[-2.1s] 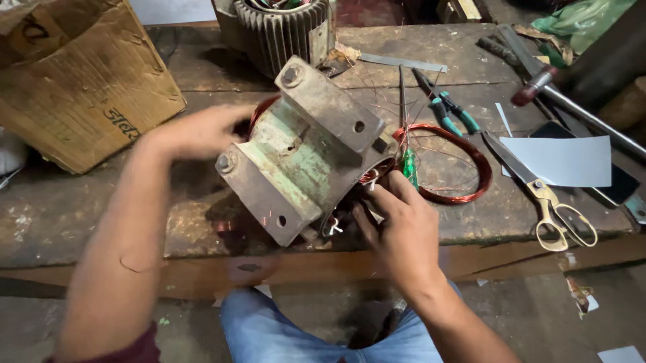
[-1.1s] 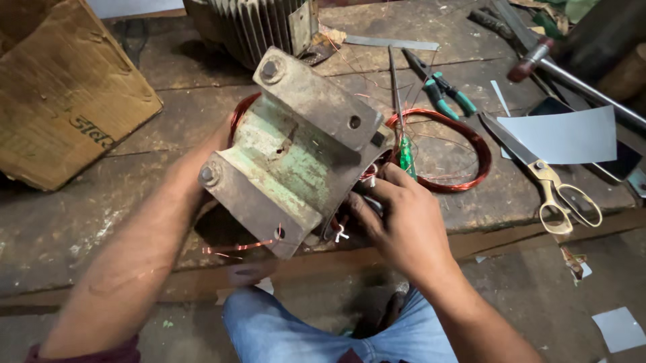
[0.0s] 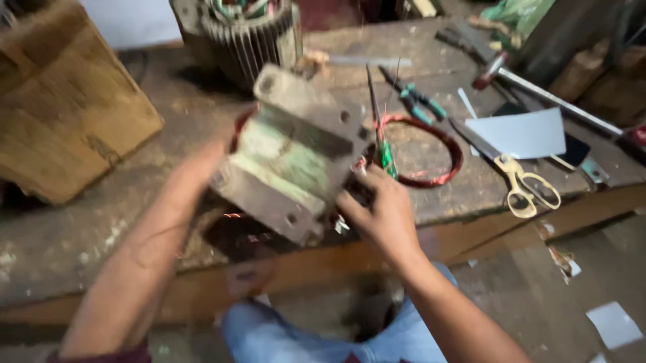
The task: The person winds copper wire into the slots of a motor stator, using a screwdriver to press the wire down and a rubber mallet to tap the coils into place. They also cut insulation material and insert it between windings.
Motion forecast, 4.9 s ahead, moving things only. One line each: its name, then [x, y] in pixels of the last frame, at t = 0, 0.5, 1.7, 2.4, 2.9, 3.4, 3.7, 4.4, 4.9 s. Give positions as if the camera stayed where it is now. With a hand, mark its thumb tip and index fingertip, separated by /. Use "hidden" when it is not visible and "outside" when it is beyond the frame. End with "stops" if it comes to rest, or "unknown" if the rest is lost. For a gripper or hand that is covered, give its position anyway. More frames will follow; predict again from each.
green finned motor stator: [290, 156] [294, 163] [297, 165] [292, 159] [304, 175] [304, 163] [304, 163] [304, 163] [292, 178]
left hand: [248, 133]/[261, 116] [253, 140]/[264, 146] [250, 168]/[246, 158] [213, 136]/[215, 114] [267, 173]/[270, 180] [330, 281]/[328, 269] [320, 255]/[326, 215] [317, 227]/[303, 201] [328, 166]/[285, 137]
right hand: [342, 195]/[353, 178] [348, 193]/[356, 175] [349, 191]/[355, 178] [370, 182]/[369, 174] [399, 178]/[398, 177] [336, 252]/[329, 226] [347, 223]/[336, 196] [358, 226]/[346, 194] [386, 251]/[362, 214]

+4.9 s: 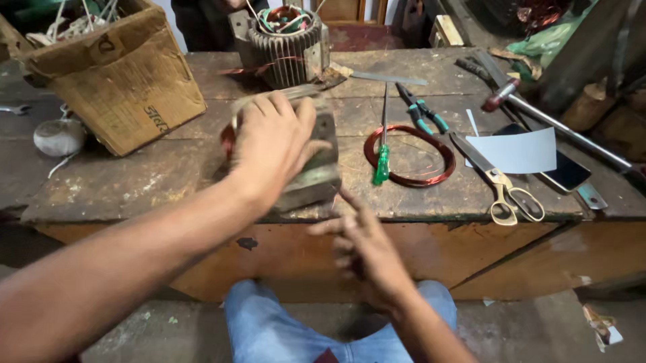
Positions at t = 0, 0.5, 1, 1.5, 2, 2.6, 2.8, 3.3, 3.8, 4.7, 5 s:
green finned motor stator: [288, 149] [256, 136] [256, 136] [256, 136] [256, 136] [253, 135] [257, 130] [236, 128] [207, 172] [266, 138] [266, 138]
green-handled screwdriver: [384, 142] [384, 142] [384, 142] [384, 142] [384, 142] [384, 142] [384, 142] [384, 142] [384, 142] [384, 142] [394, 132]
left hand: [320, 147]/[286, 116] [252, 159]/[239, 153] [272, 220]/[271, 190] [281, 218]/[273, 198] [259, 205]/[227, 185] [220, 70]/[225, 86] [246, 47]/[233, 76] [205, 68]/[200, 105] [128, 169]/[157, 149] [215, 199]/[207, 190] [260, 301]/[263, 298]
right hand: [351, 217]/[343, 190] [339, 201]/[338, 186] [302, 193]/[292, 177] [303, 193]/[295, 180] [311, 205]/[301, 181] [353, 166]/[355, 154] [352, 169]/[354, 158] [317, 147]/[336, 105] [258, 171]/[243, 118] [328, 227]/[332, 215] [403, 154]/[411, 143]

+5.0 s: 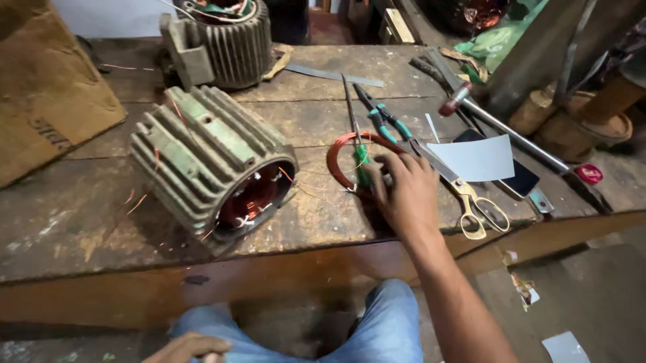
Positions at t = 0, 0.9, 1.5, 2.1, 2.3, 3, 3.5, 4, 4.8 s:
copper wire coil: [365, 162] [377, 183] [591, 330] [461, 320] [416, 356] [379, 352] [609, 308] [359, 353] [319, 316]
green-handled screwdriver: [358, 143] [386, 119] stops
left hand: [218, 350]/[222, 345] [292, 210]/[309, 177] [332, 226]/[357, 202] [391, 359]/[377, 293] [384, 340]/[401, 338] [369, 326]/[360, 340] [430, 362]/[398, 320] [281, 341]/[324, 361] [292, 341]/[306, 341]
right hand: [372, 171]/[381, 158] [387, 221]/[384, 201] [617, 310]/[594, 299] [570, 330]/[531, 319] [509, 331]/[471, 332] [396, 335]/[399, 321] outside [413, 331]/[391, 321] [343, 291]/[330, 270]

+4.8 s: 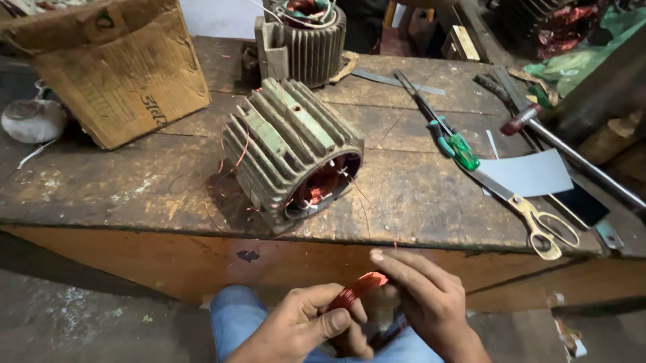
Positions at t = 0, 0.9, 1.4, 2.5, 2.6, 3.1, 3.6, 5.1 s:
green finned motor stator: [293, 153] [293, 153] [293, 153] [293, 153] [293, 153] [293, 153] [289, 148] [280, 164]
copper wire coil: [367, 302] [375, 310] [371, 333] [360, 245] [360, 238] [393, 215] [396, 217] [394, 211]
left hand: [343, 319]/[352, 324] outside/[419, 270] [340, 325]/[364, 341] [372, 249]/[387, 227] [366, 239]/[387, 221] [203, 105]/[191, 122] [260, 127]/[282, 119] [239, 161]/[261, 156]
right hand: [391, 284]/[383, 260] [425, 334]/[442, 306] [413, 304]/[412, 269] [363, 277]/[375, 280] [364, 269]/[376, 272] [326, 208]/[349, 217] [331, 216]/[338, 209] [338, 216]/[332, 199]

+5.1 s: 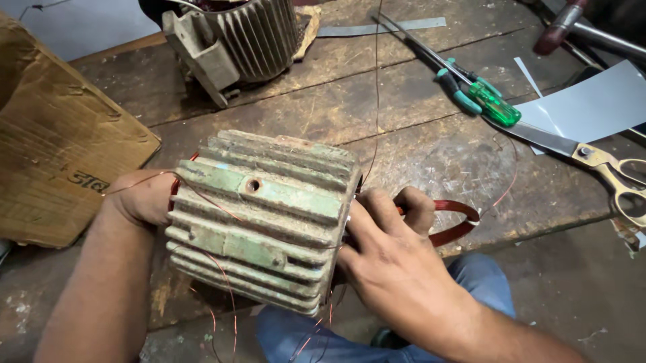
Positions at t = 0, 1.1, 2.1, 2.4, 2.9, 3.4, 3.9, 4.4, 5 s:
copper wire coil: [424, 222] [359, 206] [352, 197] [350, 209] [340, 200] [326, 208] [319, 209] [333, 211] [355, 214]
left hand: [218, 210]/[242, 191] [195, 212]/[217, 191] [211, 198]/[227, 172] [186, 209]/[201, 198] [190, 199]/[185, 168] [171, 193]/[124, 161] [218, 194]/[219, 167] [221, 206]/[227, 189] [222, 227]/[215, 215]
right hand: [356, 265]/[343, 243] [347, 239]/[356, 222] [331, 240]/[358, 220] [342, 247]/[339, 223] [336, 236]/[348, 223] [353, 246]/[332, 219] [340, 231]/[348, 220] [346, 255]/[321, 233] [534, 271]/[532, 242]

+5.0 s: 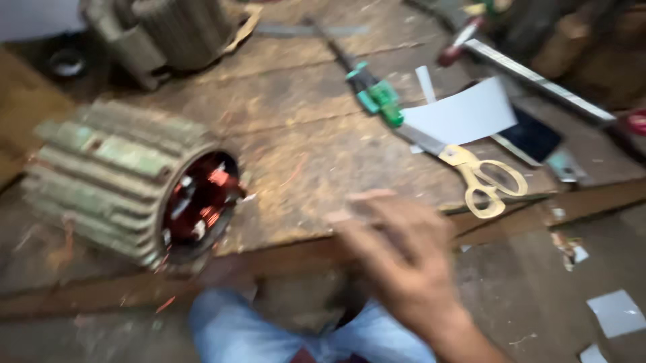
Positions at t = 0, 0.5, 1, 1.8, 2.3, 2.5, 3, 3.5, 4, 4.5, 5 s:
brass-handled scissors: [459, 158] [483, 216] [435, 278] [395, 271] [394, 262] [407, 210] [395, 151] stops
white insulation sheet: [462, 114] [499, 175] [485, 228] [430, 196] [430, 217] [380, 159] [353, 144] stops
narrow white insulation strip: hidden hidden hidden hidden [379, 212] [346, 195] [312, 287] [283, 303] [257, 301] hidden hidden
left hand: [110, 193]/[109, 182] [445, 179]/[439, 151] [416, 227]/[435, 210] [377, 220]/[369, 188] [383, 195]/[389, 193] [349, 167]/[338, 161] [300, 300]/[298, 279] [258, 309]/[257, 299] [227, 296]/[224, 294] outside [102, 166]/[111, 136]
right hand: [350, 239]/[337, 211] [485, 290]/[496, 266] [440, 333]/[442, 335] [388, 323]/[384, 306] [389, 315]/[386, 310] [399, 269]/[413, 264] [333, 288]/[326, 267] [296, 305]/[297, 288] [284, 305]/[272, 286] [226, 224]/[204, 200] [230, 223]/[205, 197]

